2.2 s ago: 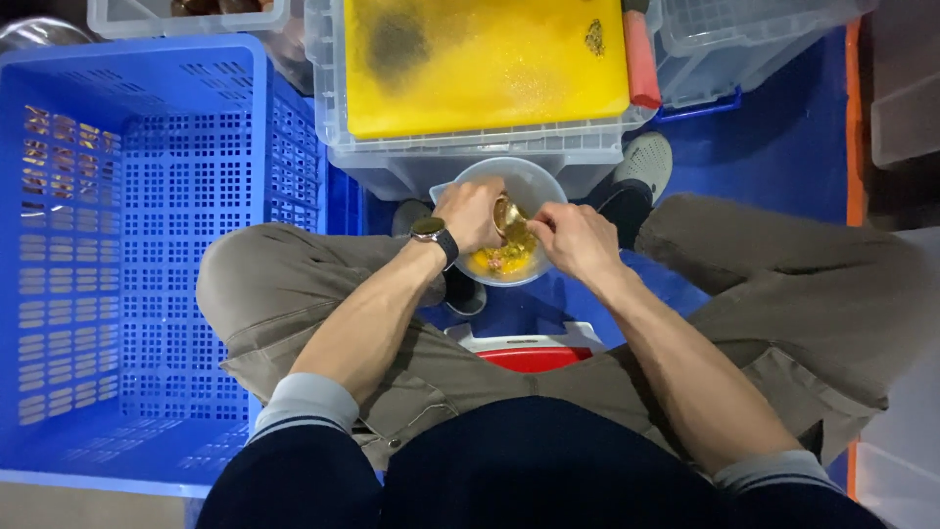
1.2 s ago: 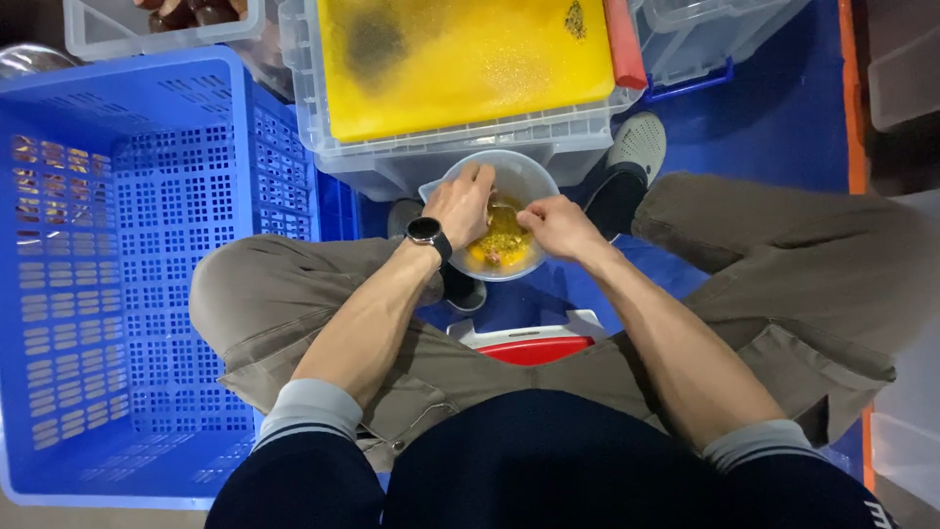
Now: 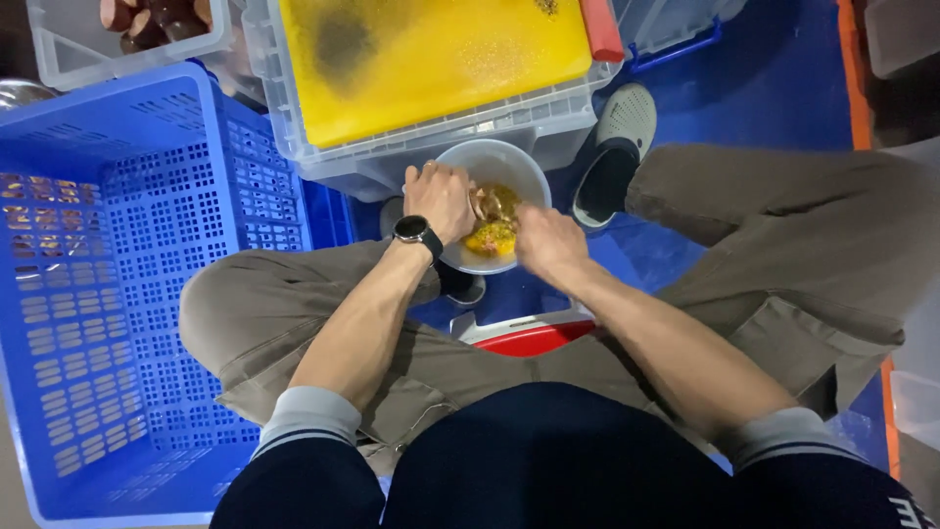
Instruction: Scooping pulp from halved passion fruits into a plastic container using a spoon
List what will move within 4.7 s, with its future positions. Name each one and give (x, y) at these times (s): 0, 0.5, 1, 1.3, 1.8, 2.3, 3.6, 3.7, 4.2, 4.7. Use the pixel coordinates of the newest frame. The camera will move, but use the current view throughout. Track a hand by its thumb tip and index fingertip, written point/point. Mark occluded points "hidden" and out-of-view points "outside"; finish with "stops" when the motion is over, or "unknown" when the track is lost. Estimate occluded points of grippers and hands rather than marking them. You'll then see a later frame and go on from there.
metal spoon: (501, 215) (499, 203) (504, 202) (506, 202) (510, 201) (514, 200) (514, 191) (513, 183) (531, 205) (529, 189)
passion fruit half: (477, 203) (478, 199) (482, 202) (484, 201) (488, 198) (492, 196) (493, 187) (491, 181) (473, 179) outside
left hand: (468, 186)/(456, 191) (469, 178)/(462, 179) (484, 174)/(472, 176) (491, 178)/(481, 183) (491, 174)/(483, 180) (488, 166)/(479, 176) (496, 169)/(482, 171) (493, 165)/(479, 170) (483, 196)/(469, 161) (211, 8)/outside
right hand: (523, 228)/(522, 232) (513, 208)/(509, 221) (514, 208)/(513, 220) (517, 217)/(515, 234) (519, 217)/(516, 231) (527, 212)/(525, 221) (523, 199)/(526, 212) (521, 212)/(518, 228) (545, 215)/(547, 226) (551, 211)/(551, 212)

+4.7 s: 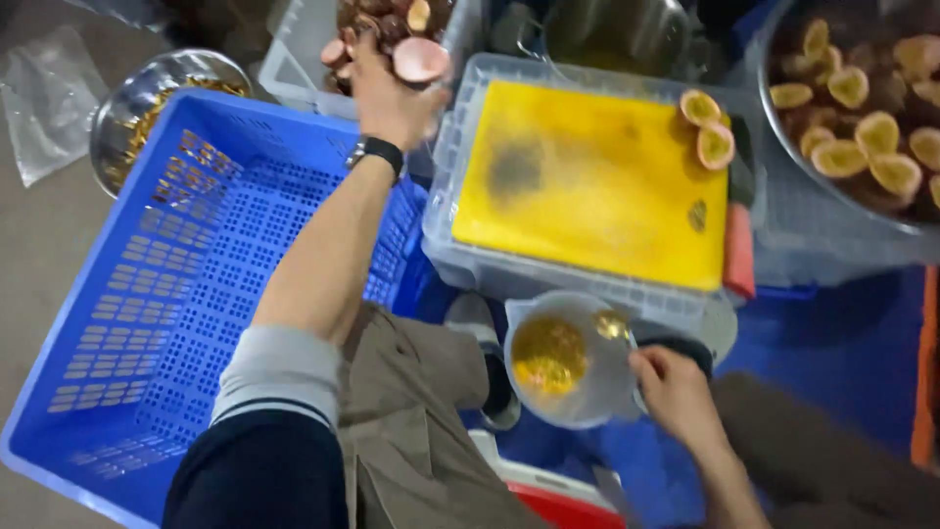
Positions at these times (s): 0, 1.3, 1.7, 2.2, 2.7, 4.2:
metal spoon: (623, 335) (627, 307) (616, 328) (598, 344) (588, 343) (598, 343)
passion fruit half: (701, 109) (617, 163) (594, 297) (578, 328) (577, 332) (588, 330)
left hand: (442, 90)/(374, 29) (610, 202)/(618, 146) (593, 334)/(607, 280) (562, 355)/(570, 318) (557, 348)/(562, 318) (566, 314)/(583, 307)
right hand: (638, 365)/(634, 364) (640, 332)/(633, 335) (633, 347)/(623, 354) (610, 354)/(611, 369) (597, 354)/(591, 362) (600, 360)/(594, 370)

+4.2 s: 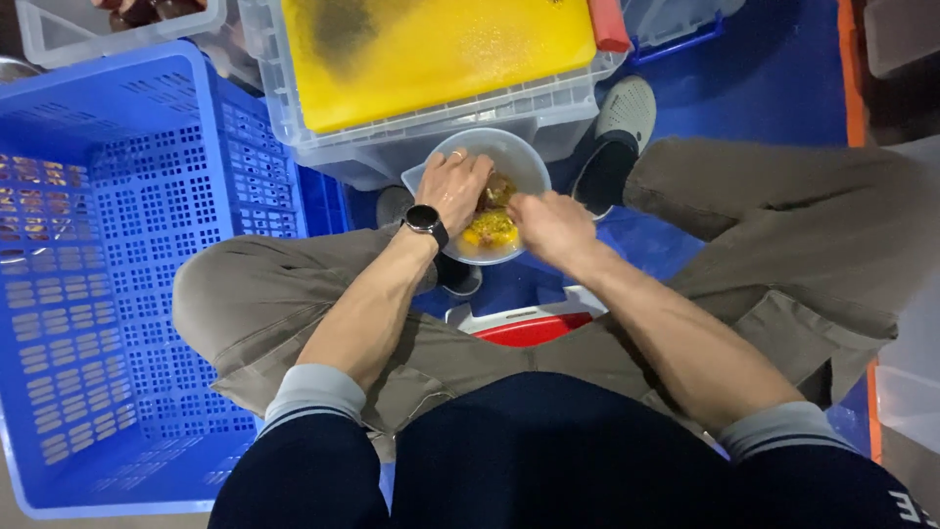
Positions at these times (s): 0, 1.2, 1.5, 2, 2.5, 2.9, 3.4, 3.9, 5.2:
metal spoon: (507, 200) (507, 202) (501, 209) (502, 211) (511, 193) (509, 199) (510, 192) (516, 200) (522, 172)
passion fruit half: (488, 191) (487, 193) (482, 193) (486, 201) (484, 188) (491, 188) (496, 187) (497, 190) (474, 169)
left hand: (472, 185)/(481, 171) (470, 204)/(473, 183) (478, 218)/(468, 202) (499, 222)/(483, 210) (478, 209)/(472, 185) (482, 173)/(479, 176) (488, 168)/(483, 176) (489, 165)/(487, 173) (481, 195)/(474, 134)
right hand: (513, 215)/(515, 228) (526, 219)/(528, 227) (527, 222)/(528, 225) (523, 215)/(527, 223) (527, 202)/(529, 217) (519, 208)/(521, 224) (532, 197)/(536, 206) (527, 205)/(528, 214) (536, 194)/(537, 193)

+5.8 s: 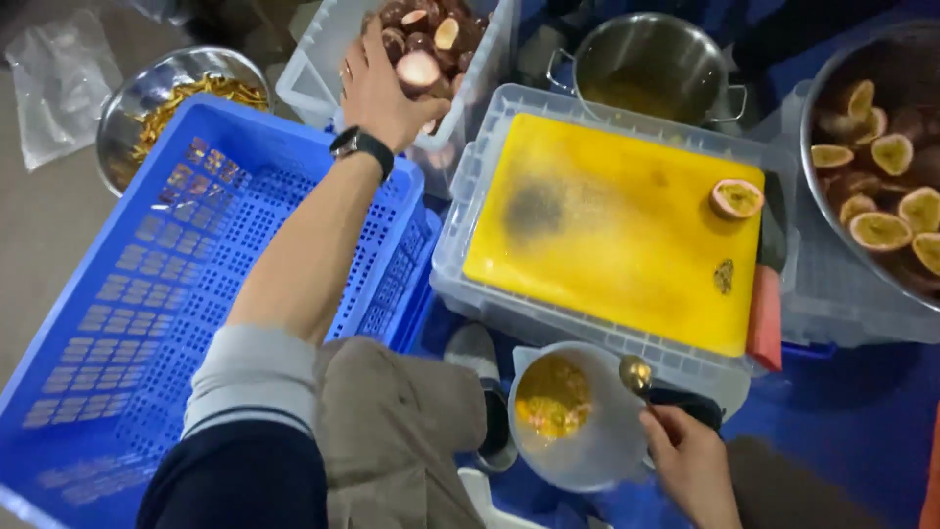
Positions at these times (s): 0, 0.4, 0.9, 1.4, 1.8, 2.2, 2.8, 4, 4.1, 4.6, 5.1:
metal spoon: (643, 391) (630, 375) (626, 373) (629, 399) (609, 415) (600, 397) (606, 403) (607, 401) (613, 403) stops
passion fruit half: (736, 200) (736, 200) (675, 215) (598, 365) (590, 393) (589, 388) (590, 388) (615, 390) (613, 388) (614, 385) (633, 400)
left hand: (445, 107)/(383, 23) (665, 212)/(659, 138) (666, 252)/(673, 196) (584, 395)/(606, 334) (572, 413)/(597, 363) (569, 396)/(578, 361) (559, 391)/(584, 355) (595, 368)/(589, 370) (587, 366)/(591, 364) (577, 372)/(599, 362) (614, 366)/(618, 371)
right hand: (647, 423)/(651, 415) (630, 405)/(630, 400) (639, 406)/(630, 401) (649, 434)/(635, 427) (625, 434)/(619, 444) (611, 414)/(596, 419) (618, 425)/(602, 426) (621, 422)/(611, 431) (623, 424)/(615, 433) (624, 420)/(613, 419) (619, 419)/(606, 426)

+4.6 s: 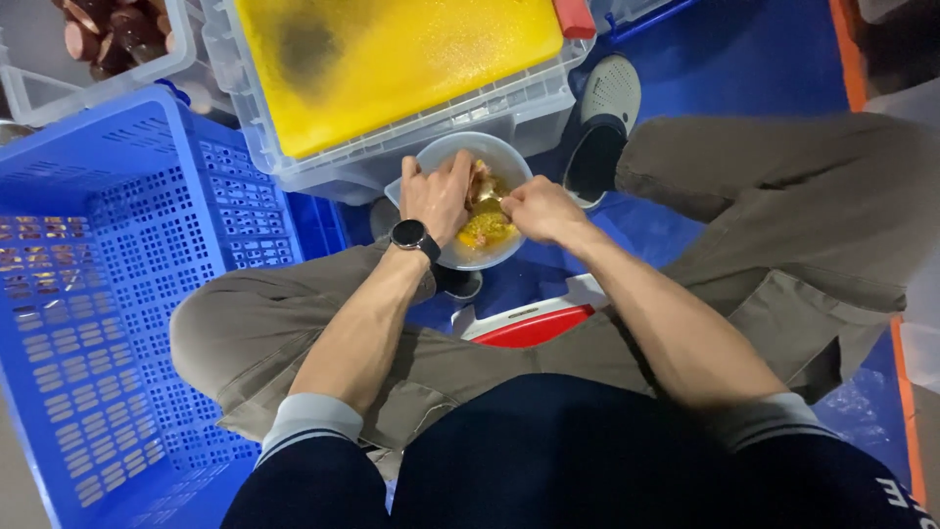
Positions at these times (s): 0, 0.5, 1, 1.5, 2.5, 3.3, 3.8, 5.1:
metal spoon: (496, 195) (498, 199) (496, 214) (496, 185) (506, 175) (509, 196) (476, 231) (486, 236)
passion fruit half: (476, 182) (484, 181) (472, 179) (469, 187) (459, 175) (447, 170) (440, 162) hidden
left hand: (456, 196)/(462, 173) (467, 166)/(471, 168) (457, 178)/(457, 165) (459, 190)/(460, 180) (464, 203)/(458, 155) (444, 194)/(436, 145) (448, 185)/(425, 137) (257, 48)/outside
right hand: (506, 206)/(506, 213) (502, 208)/(503, 222) (528, 222)/(530, 229) (513, 195)/(508, 202) (520, 192)/(512, 203) (522, 204)/(523, 213) (488, 207)/(481, 220) (517, 238)/(518, 247)

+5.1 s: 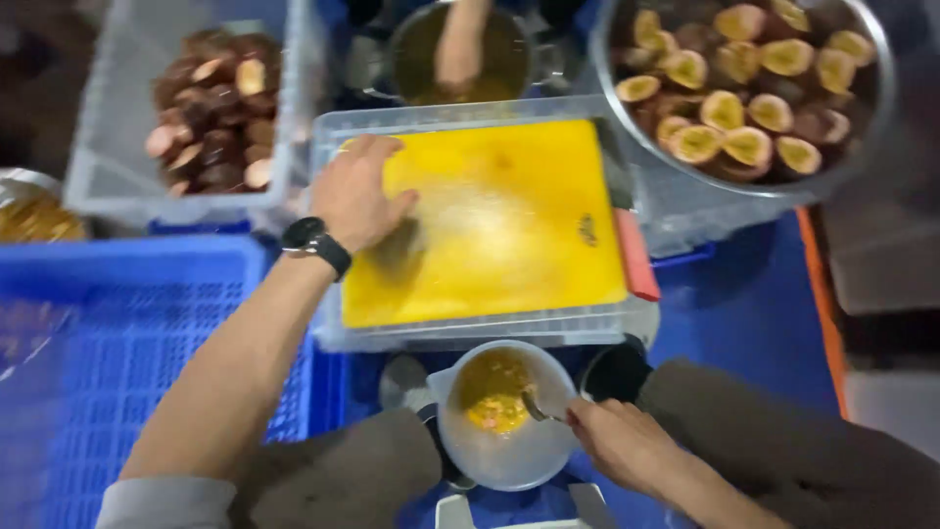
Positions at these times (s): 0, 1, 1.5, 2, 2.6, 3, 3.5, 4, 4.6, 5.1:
metal spoon: (546, 413) (556, 379) (555, 367) (544, 376) (534, 381) (530, 380) (535, 388) (531, 394) (542, 390) (542, 371)
passion fruit half: (695, 144) (747, 151) (517, 346) (510, 366) (513, 374) (513, 373) (517, 373) (523, 386) (525, 381) (528, 374)
left hand: (406, 196)/(395, 146) (718, 185)/(735, 126) (520, 364)/(519, 297) (523, 397)/(508, 341) (508, 390)/(495, 354) (495, 378)/(491, 351) (498, 367)/(498, 348) (505, 373)/(494, 369) (520, 399)/(498, 361) (495, 378)/(506, 359)
right hand: (581, 430)/(577, 435) (580, 405)/(573, 403) (577, 394)/(566, 385) (568, 393)/(567, 397) (554, 390)/(556, 402) (545, 395)/(544, 409) (553, 399)/(551, 405) (565, 413)/(557, 407) (569, 396)/(568, 405) (559, 386)/(555, 401)

